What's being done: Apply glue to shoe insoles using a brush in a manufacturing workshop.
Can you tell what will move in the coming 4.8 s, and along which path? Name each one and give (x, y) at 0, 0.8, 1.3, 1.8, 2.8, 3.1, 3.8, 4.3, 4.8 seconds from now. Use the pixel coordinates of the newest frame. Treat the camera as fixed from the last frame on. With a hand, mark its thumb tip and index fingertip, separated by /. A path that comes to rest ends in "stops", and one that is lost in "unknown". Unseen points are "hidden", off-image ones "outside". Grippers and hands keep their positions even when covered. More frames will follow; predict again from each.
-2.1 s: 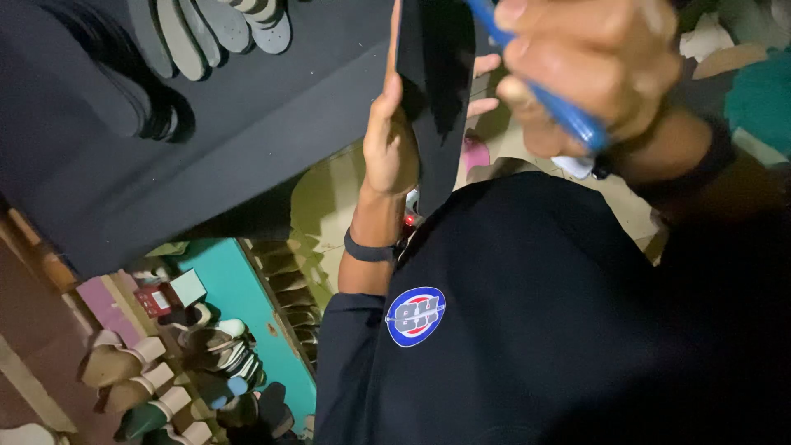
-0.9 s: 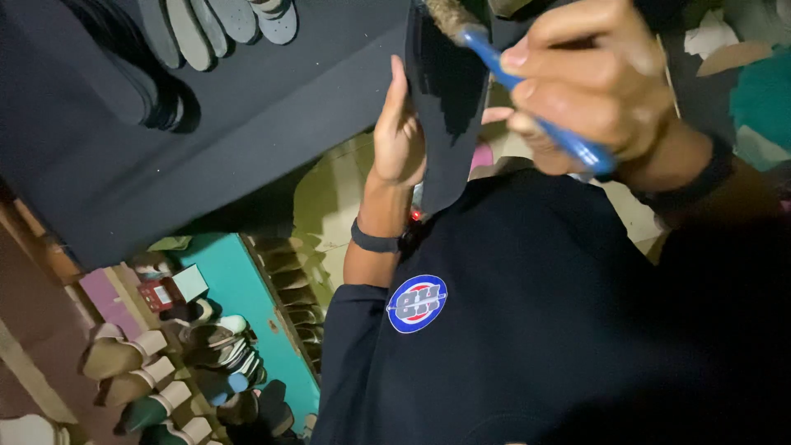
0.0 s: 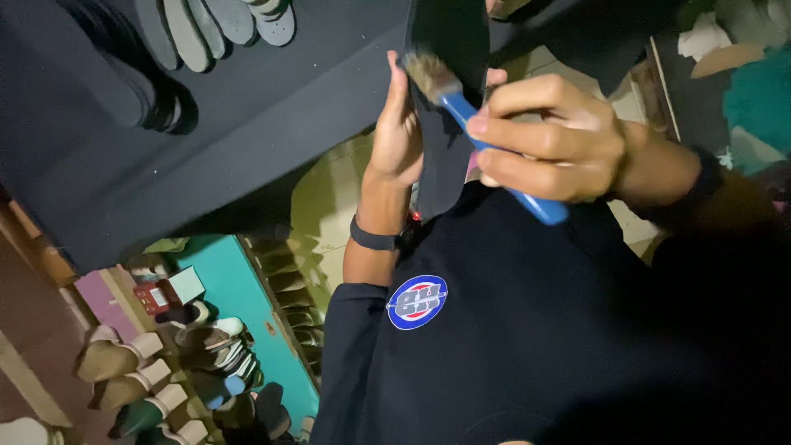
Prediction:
black shoe insole: (447, 72) (438, 71) (450, 74) (452, 42) (467, 40) (461, 42) (445, 41) (437, 41) (445, 36)
blue-handled glue brush: (482, 136) (501, 190) (490, 114) (480, 145) (528, 120) (493, 133) (499, 137) (537, 88) (513, 166)
left hand: (387, 60)/(464, 53) (370, 54)/(457, 16) (396, 58)/(468, 37) (400, 50)/(465, 43) (400, 51)/(474, 13) (390, 53)/(472, 21) (396, 52)/(482, 27) (386, 50)/(469, 21) (389, 44)/(474, 5)
right hand: (472, 161)/(488, 154) (496, 210)/(494, 192) (481, 125)/(496, 113) (472, 176)/(485, 167) (521, 145)/(531, 118) (494, 152)/(502, 135) (492, 167)/(498, 150) (531, 113)/(541, 79) (510, 185)/(511, 163)

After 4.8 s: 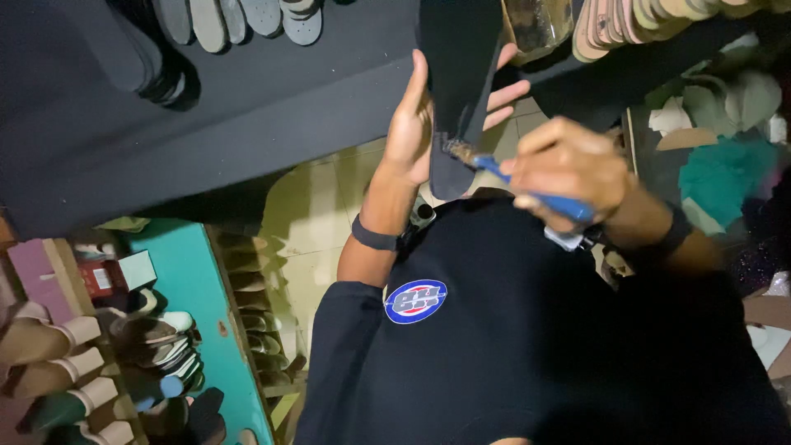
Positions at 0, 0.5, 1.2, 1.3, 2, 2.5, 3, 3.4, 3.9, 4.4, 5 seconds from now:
blue-handled glue brush: (517, 180) (524, 134) (569, 93) (536, 118) (555, 127) (536, 195) (559, 126) (535, 152) (524, 179) (512, 201) (516, 210)
left hand: (410, 53)/(490, 35) (415, 56)/(485, 25) (418, 63)/(486, 52) (415, 57)/(486, 39) (410, 55)/(485, 38) (395, 41)/(472, 16) (414, 57)/(493, 31) (430, 53)/(496, 32) (425, 58)/(482, 34) (420, 60)/(486, 39) (400, 48)/(477, 27)
right hand: (511, 199)/(515, 177) (510, 155)/(528, 142) (544, 122)/(568, 98) (517, 148)/(535, 129) (537, 146)/(558, 120) (522, 212)/(528, 190) (549, 153)/(553, 119) (519, 177)/(531, 156) (510, 202)/(515, 184) (500, 220)/(509, 201) (505, 221)/(519, 206)

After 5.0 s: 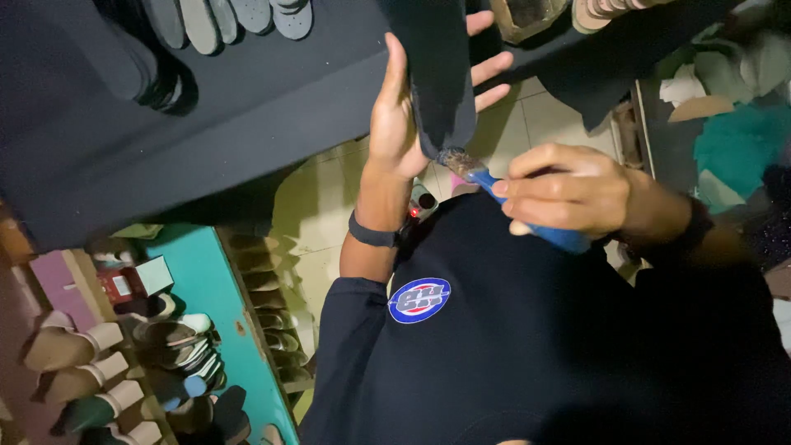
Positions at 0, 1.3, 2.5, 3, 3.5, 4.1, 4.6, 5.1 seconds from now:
black shoe insole: (435, 40) (429, 41) (438, 41) (434, 40) (438, 43) (427, 41) (424, 42) (458, 42)
blue-handled glue brush: (512, 200) (532, 145) (520, 170) (539, 154) (545, 146) (549, 161) (538, 185) (552, 176)
left hand: (386, 38)/(466, 8) (377, 40)/(453, 12) (389, 39)/(464, 7) (386, 48)/(461, 9) (394, 57)/(467, 17) (379, 52)/(449, 7) (379, 52)/(443, 5) (424, 70)/(479, 31)
right hand: (501, 212)/(514, 196) (524, 176)/(533, 147) (515, 195)/(527, 172) (534, 175)/(547, 150) (537, 177)/(555, 148) (540, 179)/(558, 158) (527, 192)/(544, 176) (543, 195)/(552, 167)

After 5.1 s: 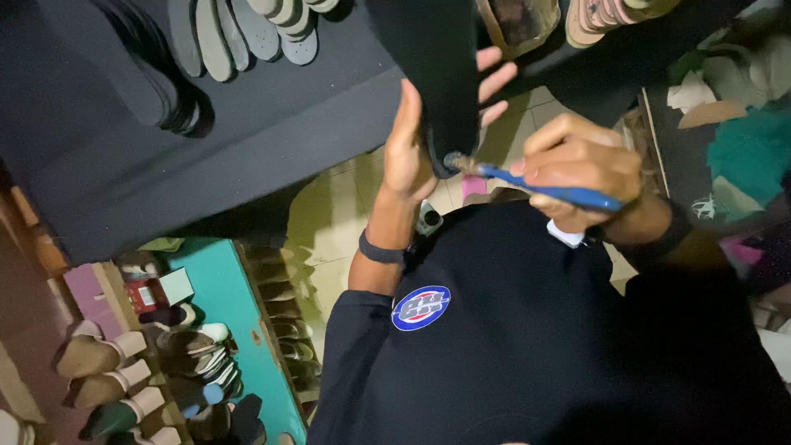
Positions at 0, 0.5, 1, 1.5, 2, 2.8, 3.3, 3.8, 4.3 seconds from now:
black shoe insole: (438, 56) (455, 77) (456, 106) (443, 101) (447, 99) (433, 78) (428, 76) (437, 77) (434, 71)
blue-handled glue brush: (533, 183) (555, 149) (543, 148) (497, 186) (499, 129) (477, 179) (511, 101) (504, 94) (466, 194)
left hand: (406, 84)/(458, 44) (420, 122)/(446, 67) (402, 107)/(478, 73) (390, 102)/(467, 73) (393, 92)/(466, 94) (369, 62)/(462, 46) (364, 63)/(457, 53) (387, 71)/(448, 47) (389, 62)/(460, 37)
right hand: (525, 202)/(533, 174) (540, 162)/(556, 138) (529, 165)/(532, 143) (493, 200)/(502, 182) (491, 164)/(497, 143) (474, 203)/(479, 191) (502, 139)/(507, 100) (495, 127)/(509, 100) (471, 208)/(479, 202)

